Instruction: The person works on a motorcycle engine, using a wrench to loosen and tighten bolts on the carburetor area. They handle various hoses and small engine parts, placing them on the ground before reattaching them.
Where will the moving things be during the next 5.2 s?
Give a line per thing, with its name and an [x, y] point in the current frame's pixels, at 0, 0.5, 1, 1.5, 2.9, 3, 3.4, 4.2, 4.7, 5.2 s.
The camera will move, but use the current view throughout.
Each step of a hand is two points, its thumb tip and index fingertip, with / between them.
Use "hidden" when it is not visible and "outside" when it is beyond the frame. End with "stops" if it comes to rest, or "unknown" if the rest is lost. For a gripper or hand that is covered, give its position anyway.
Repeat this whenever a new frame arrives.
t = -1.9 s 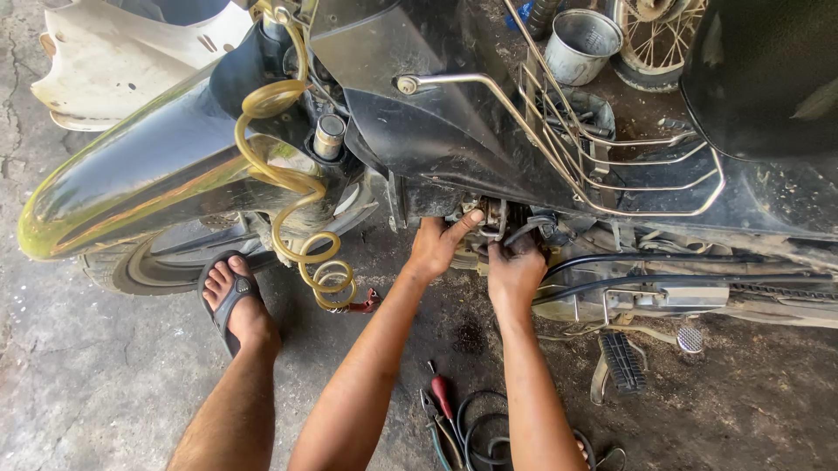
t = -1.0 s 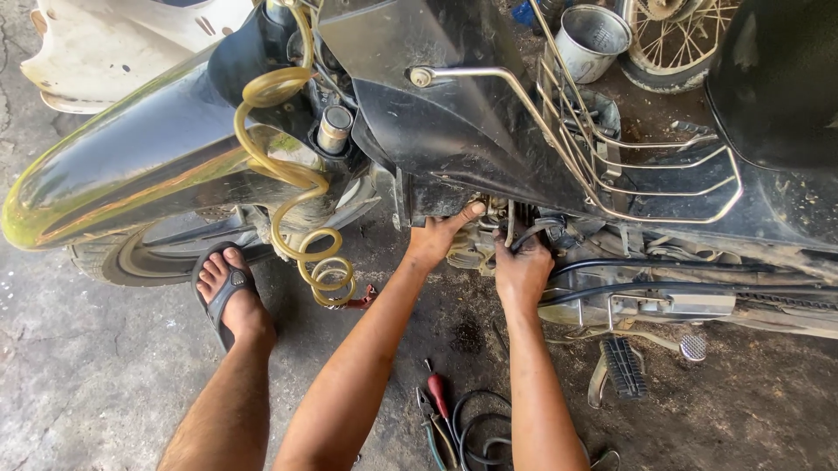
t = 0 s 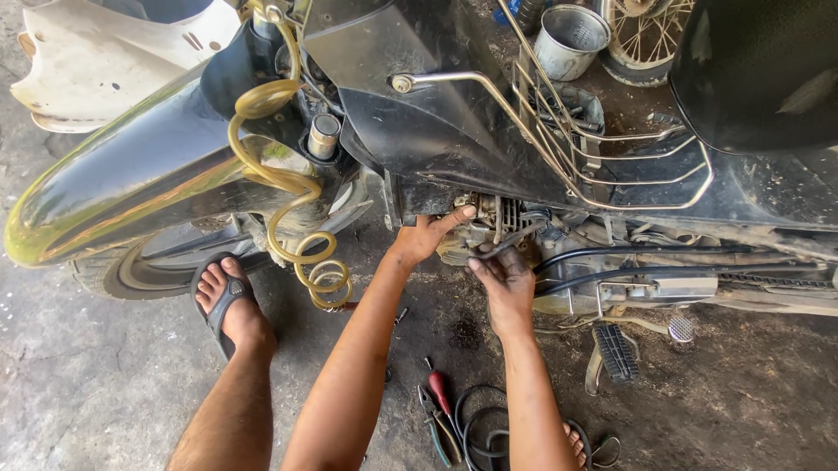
small metal bolt: hidden hidden hidden hidden hidden hidden hidden [441, 351] [433, 319] [513, 233]
left hand: [470, 215]/[430, 217] [469, 216]/[436, 211] [468, 214]/[437, 217] [463, 221]/[459, 208] [466, 218]/[453, 206] [466, 217]/[458, 207] [464, 220]/[434, 200] [469, 219]/[450, 206] [475, 219]/[450, 202] [467, 220]/[454, 208]
right hand: [475, 263]/[482, 250] [486, 257]/[489, 249] [497, 248]/[519, 234] [504, 227]/[511, 213] [490, 229]/[491, 226] [490, 230]/[494, 227] [482, 260]/[490, 246] [438, 353]/[437, 349] [432, 319]/[434, 312] [514, 233]/[523, 231]

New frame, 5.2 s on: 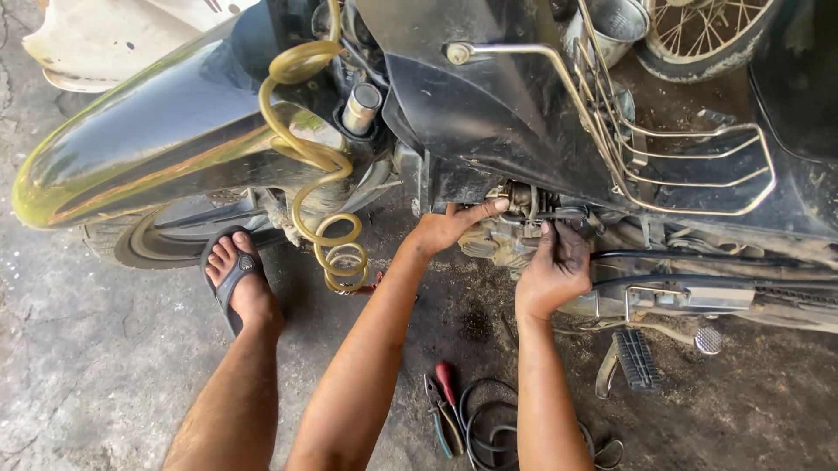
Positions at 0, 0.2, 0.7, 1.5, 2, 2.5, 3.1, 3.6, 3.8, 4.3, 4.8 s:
right hand: [547, 225]/[558, 223] [541, 226]/[550, 222] [540, 220]/[544, 213] [533, 219]/[533, 210] [533, 218]/[531, 213] [531, 220]/[536, 208] [527, 217]/[527, 208] [532, 221]/[534, 212] stops

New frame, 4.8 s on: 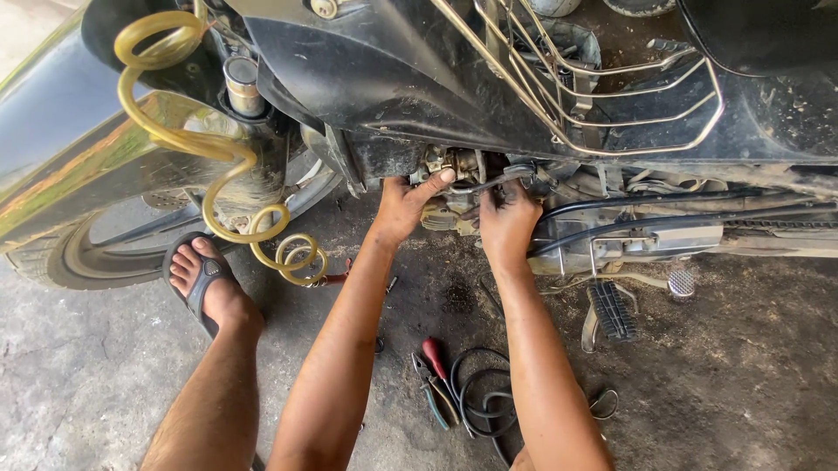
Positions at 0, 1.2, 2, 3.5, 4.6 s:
metal carburetor: [456, 167] [453, 166] [449, 164] [438, 160] [445, 168]
left hand: [448, 175]/[443, 167] [450, 171]/[439, 155] [446, 169]/[436, 149] [435, 168]/[391, 136] [440, 171]/[437, 159]

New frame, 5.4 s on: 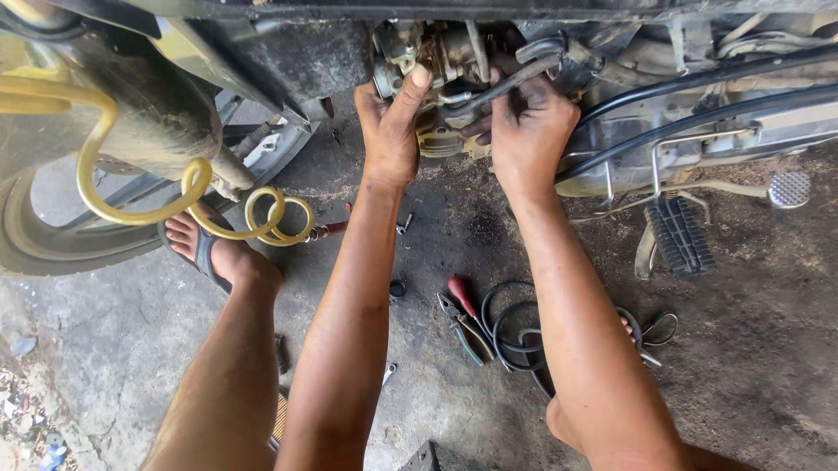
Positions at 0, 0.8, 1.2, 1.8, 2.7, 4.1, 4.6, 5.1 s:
metal carburetor: [432, 59] [431, 59] [433, 62] [435, 61] [411, 55] [425, 65] stops
left hand: [418, 73]/[411, 67] [419, 72]/[414, 60] [423, 73]/[417, 60] [425, 73]/[425, 61] [416, 82]/[361, 24] [422, 72]/[411, 54] [428, 77]/[413, 58] [425, 76]/[414, 67]
right hand: [498, 83]/[499, 75] [497, 86]/[503, 72] [495, 85]/[500, 66] [500, 81]/[508, 61] [506, 84]/[515, 63] [486, 81]/[482, 64] [486, 91]/[489, 72] [488, 92]/[491, 70]

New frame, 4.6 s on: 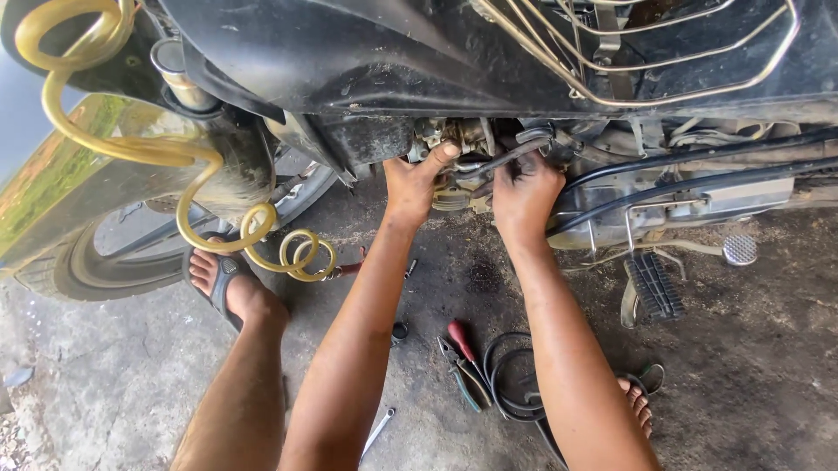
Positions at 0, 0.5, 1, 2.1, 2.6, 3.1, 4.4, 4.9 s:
metal carburetor: [456, 139] [452, 140] [457, 143] [447, 146] [453, 142] [454, 141] [449, 155] [456, 139]
left hand: [455, 146]/[440, 129] [453, 145]/[441, 136] [456, 147]/[440, 128] [445, 140]/[408, 108] [451, 136]/[419, 105] [455, 137]/[428, 109] [446, 143]/[434, 139] [452, 135]/[433, 120]

